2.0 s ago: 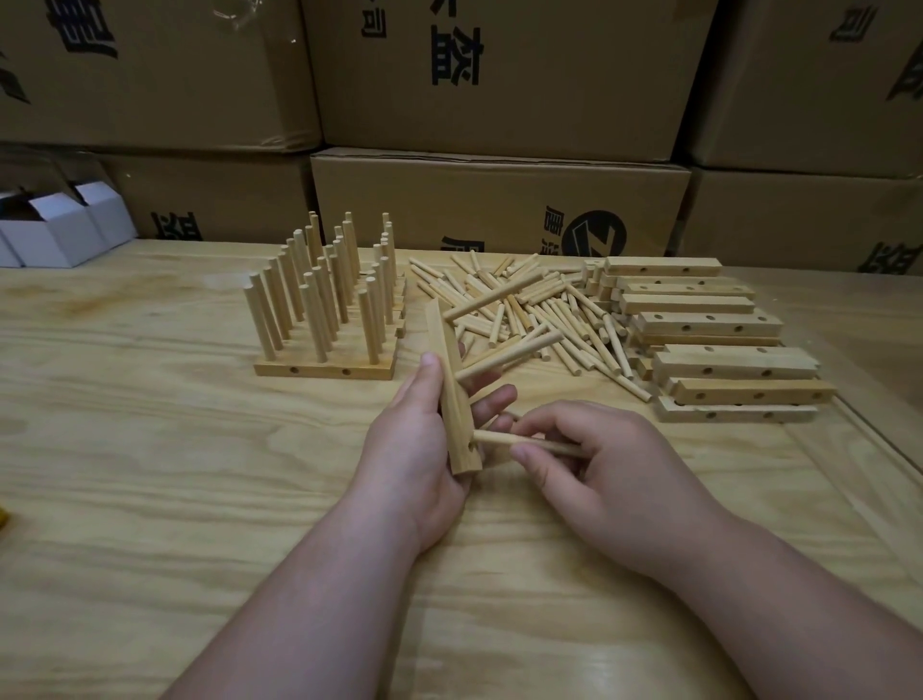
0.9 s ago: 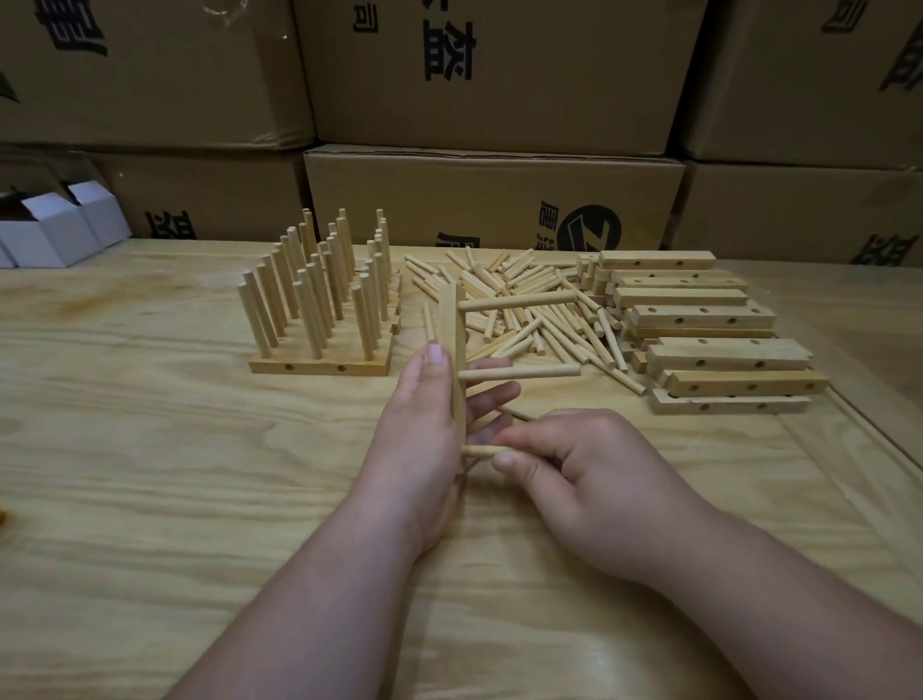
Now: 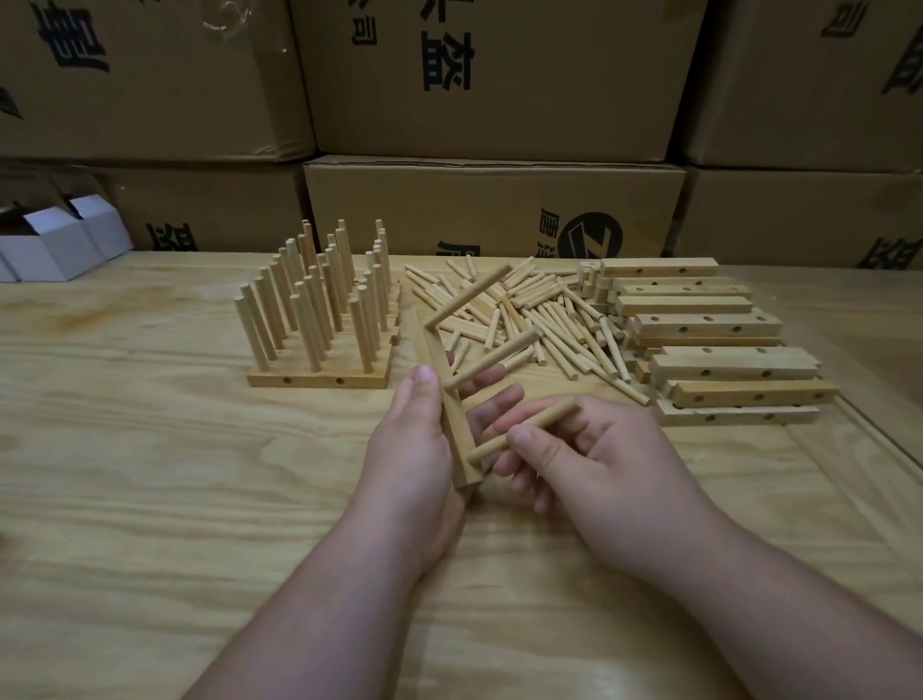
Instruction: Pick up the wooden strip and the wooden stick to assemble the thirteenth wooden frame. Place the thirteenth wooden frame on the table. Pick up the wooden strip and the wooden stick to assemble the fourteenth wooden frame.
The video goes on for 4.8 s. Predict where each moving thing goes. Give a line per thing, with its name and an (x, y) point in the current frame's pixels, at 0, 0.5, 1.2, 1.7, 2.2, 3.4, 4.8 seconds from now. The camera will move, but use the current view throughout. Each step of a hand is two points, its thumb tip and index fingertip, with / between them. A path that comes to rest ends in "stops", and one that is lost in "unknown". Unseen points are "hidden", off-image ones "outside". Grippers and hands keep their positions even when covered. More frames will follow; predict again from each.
wooden strip with pegs (frame): (446, 400) (478, 416) (480, 437) hidden hidden (310, 393) (310, 393)
wooden stick: (522, 432) (545, 407) (424, 363) hidden hidden (241, 348) (241, 348)
darker wooden strip with holes: (756, 393) (756, 393) (756, 393) (756, 393) (756, 393) (756, 393) (720, 395)
left hand: (420, 365)/(467, 359) (482, 381)/(528, 392) (491, 414)/(526, 439) unknown
right hand: (512, 432)/(502, 437) (563, 407)/(556, 349) (561, 429)/(536, 400) unknown

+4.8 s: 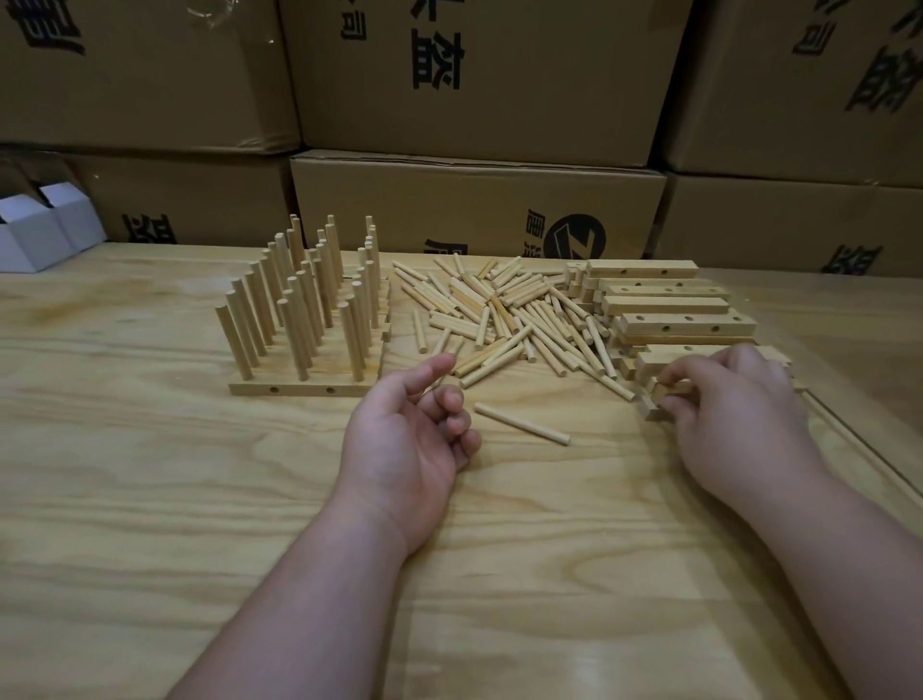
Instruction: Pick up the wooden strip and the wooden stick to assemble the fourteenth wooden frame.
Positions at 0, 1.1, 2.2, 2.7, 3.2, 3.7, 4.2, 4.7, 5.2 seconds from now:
darker wooden strip with holes: (699, 391) (442, 409) (463, 451) (474, 452) (483, 460) (449, 432) stops
wooden stick: (522, 424) (515, 424) (548, 377) (548, 381) (552, 381) (420, 326) (427, 322) (431, 320) (493, 334)
wooden stick: hidden hidden hidden hidden hidden hidden hidden (524, 450) (507, 430)
left hand: (442, 376)/(460, 360) (434, 364)/(465, 371) (478, 369)/(491, 385) (492, 374)/(497, 380) (490, 380)/(500, 385) (423, 374)/(463, 363) (422, 374)/(462, 365) (425, 372)/(463, 363) (428, 356)/(459, 376)
right hand: (664, 392)/(655, 376) (534, 422)/(535, 419) (567, 379)/(560, 381) (571, 378)/(557, 382) (602, 352)/(559, 372) (503, 367)/(478, 341) (512, 371)/(484, 355) (555, 441)/(522, 426) (535, 434)/(526, 415)

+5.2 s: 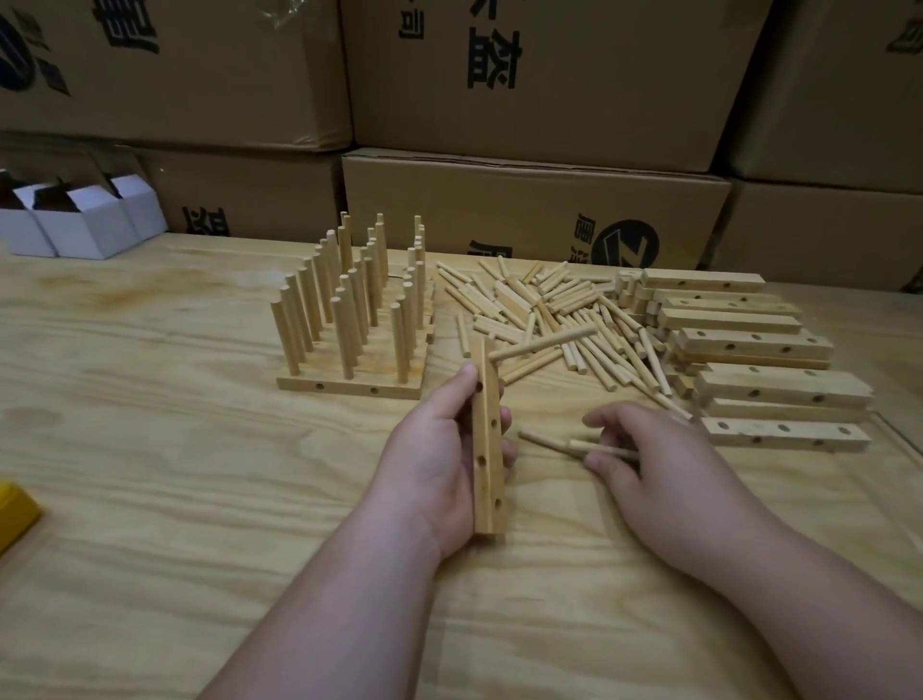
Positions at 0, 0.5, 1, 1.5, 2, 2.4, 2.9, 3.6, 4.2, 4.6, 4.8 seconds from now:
darker wooden strip with holes: (487, 434) (488, 434) (489, 433) (489, 436) (488, 435) (510, 422) (502, 419) (487, 410) (474, 401) (487, 403) (487, 403)
wooden stick: (542, 342) (550, 350) (548, 347) (549, 349) (558, 357) (580, 341) (565, 344) (521, 311) (519, 315) (547, 327) (548, 329)
wooden stick: (555, 445) (552, 421) (546, 425) (546, 426) (549, 430) (572, 416) (567, 416) (536, 366) (535, 374) (555, 393) (555, 395)
wooden stick: (606, 450) (604, 423) (612, 428) (631, 437) (625, 434) (654, 413) (639, 412) (636, 406) (556, 472) stops
left hand: (479, 364)/(509, 386) (483, 360)/(506, 385) (481, 359)/(506, 382) (480, 361)/(510, 384) (487, 360)/(510, 385) (500, 372)/(514, 345) (500, 373)/(500, 339) (467, 361)/(506, 362) (457, 357)/(486, 352) (477, 356)/(488, 348) (479, 356)/(493, 349)
right hand: (585, 451)/(577, 431) (581, 434)/(568, 421) (583, 430)/(568, 421) (579, 432)/(570, 418) (583, 432)/(561, 433) (612, 407)/(585, 409) (590, 423)/(590, 448) (605, 410)/(606, 412) (540, 485)/(532, 471) (539, 484)/(529, 476) (535, 483)/(521, 474)

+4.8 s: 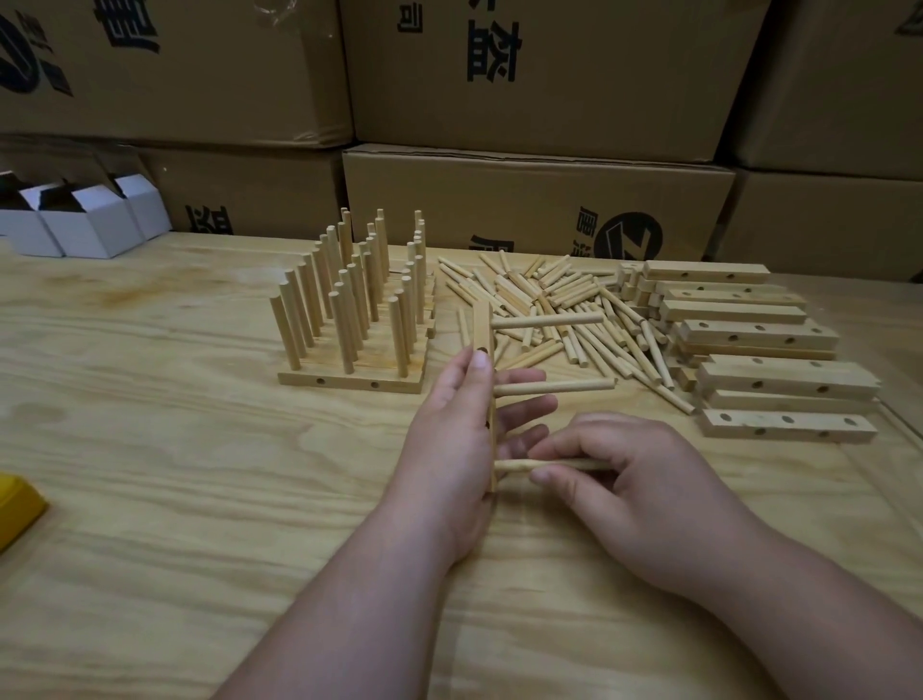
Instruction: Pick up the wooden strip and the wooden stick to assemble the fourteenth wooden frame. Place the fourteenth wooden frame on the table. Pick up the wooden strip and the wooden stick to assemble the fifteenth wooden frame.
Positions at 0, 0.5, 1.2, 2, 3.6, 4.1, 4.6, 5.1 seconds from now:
darker wooden strip with holes: (486, 395) (503, 381) (541, 364) (435, 411) hidden hidden (336, 395) (336, 395)
wooden stick: (547, 320) (513, 284) (512, 282) (397, 362) hidden hidden (271, 345) (271, 345)
wooden stick: (554, 387) (556, 337) (571, 309) (455, 365) hidden hidden (329, 347) (329, 347)
wooden stick: (554, 465) (603, 397) (635, 340) (522, 370) hidden hidden (391, 353) (391, 353)
left hand: (477, 348)/(492, 342) (489, 363)/(511, 346) (513, 366)/(555, 410) (546, 393)/(536, 459) (536, 389)/(530, 453) (535, 388)/(526, 450) (529, 384)/(526, 440) (535, 383)/(529, 438)
right hand: (532, 474)/(518, 465) (585, 398)/(645, 328) (605, 398)/(613, 396) (540, 437)/(537, 450) unknown

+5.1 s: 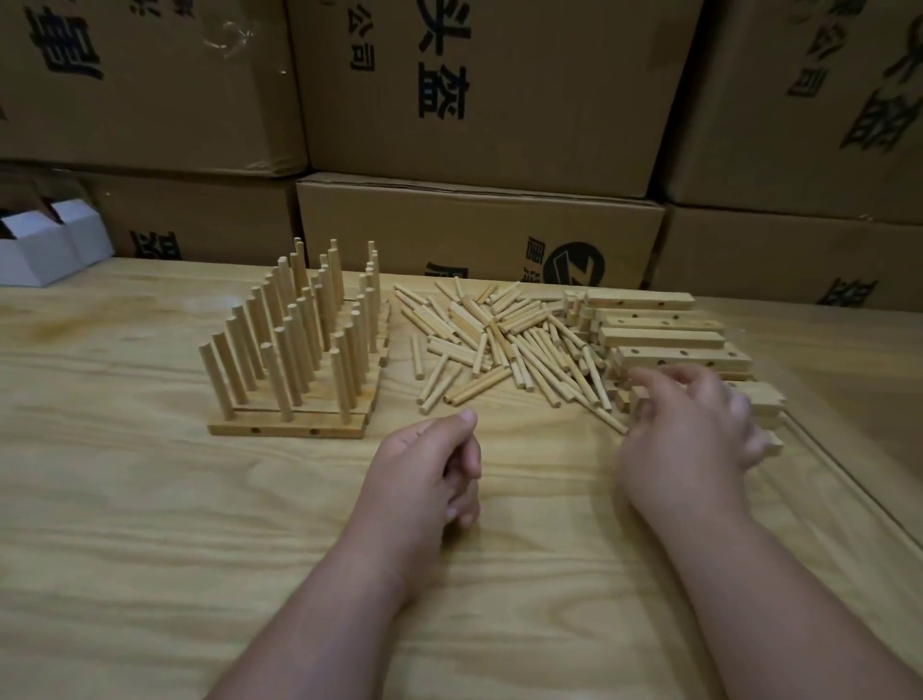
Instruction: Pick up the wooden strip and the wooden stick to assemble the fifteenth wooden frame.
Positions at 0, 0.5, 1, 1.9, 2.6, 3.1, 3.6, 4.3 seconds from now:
pale wooden strip with holes: (750, 397) (676, 375) (531, 440) (435, 424) (438, 424) (433, 424) (436, 421) (432, 431)
small bunch of wooden sticks: hidden hidden hidden hidden hidden hidden (560, 376) (521, 366)
left hand: (476, 414)/(469, 468) (471, 414)/(472, 469) (519, 443)/(503, 402) (461, 399)/(466, 391) (459, 399)/(465, 391) (462, 398)/(467, 391) (463, 399)/(466, 390) (463, 397)/(445, 382)
right hand: (643, 424)/(629, 371) (670, 378)/(662, 357) (535, 383)/(544, 352) (505, 404)/(518, 365) (525, 399)/(529, 366) (521, 393)/(543, 392) (521, 394)/(532, 381) (515, 383)/(517, 391)

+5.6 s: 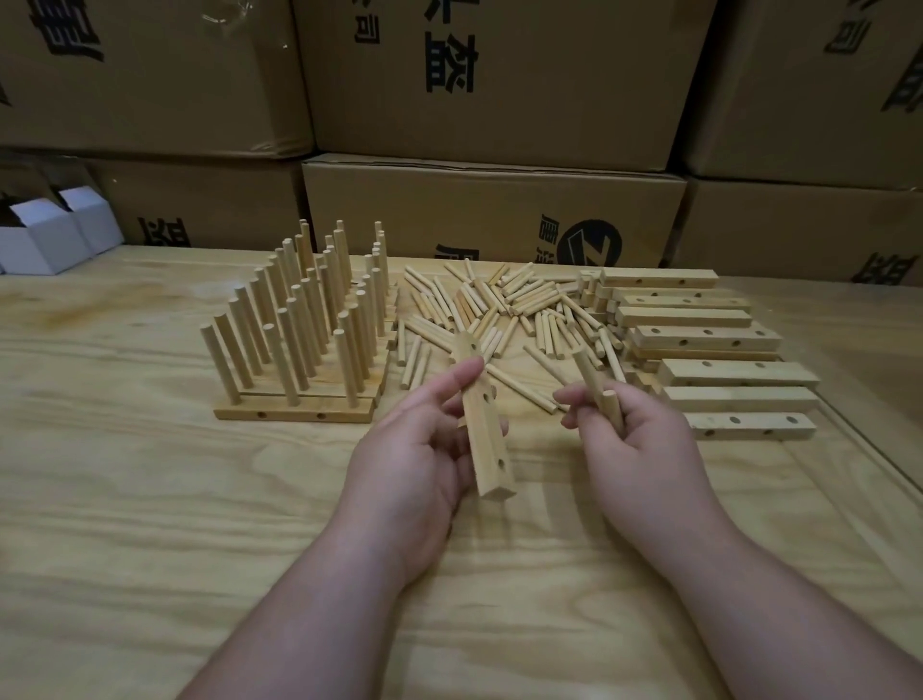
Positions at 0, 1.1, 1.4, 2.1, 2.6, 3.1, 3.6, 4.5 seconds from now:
pale wooden strip with holes: (482, 417) (439, 445) (458, 454) (461, 463) (466, 467) (468, 467) (465, 476) (458, 487)
small bunch of wooden sticks: (598, 387) (606, 395) (625, 392) (621, 393) (624, 390) (623, 389) (627, 392) (592, 412)
left hand: (461, 426)/(491, 368) (400, 359)/(464, 378) (440, 368)/(458, 367) (466, 376)/(474, 371) (480, 382)/(487, 378) (476, 381)/(483, 378) (492, 394)/(491, 390) (485, 378)/(488, 404)
right hand: (582, 409)/(557, 404) (570, 401)/(575, 388) (577, 380)/(575, 383) (572, 389)/(569, 386) (573, 390)/(572, 383) (577, 380)/(571, 383) (588, 376)/(573, 408) (539, 418)/(541, 404)

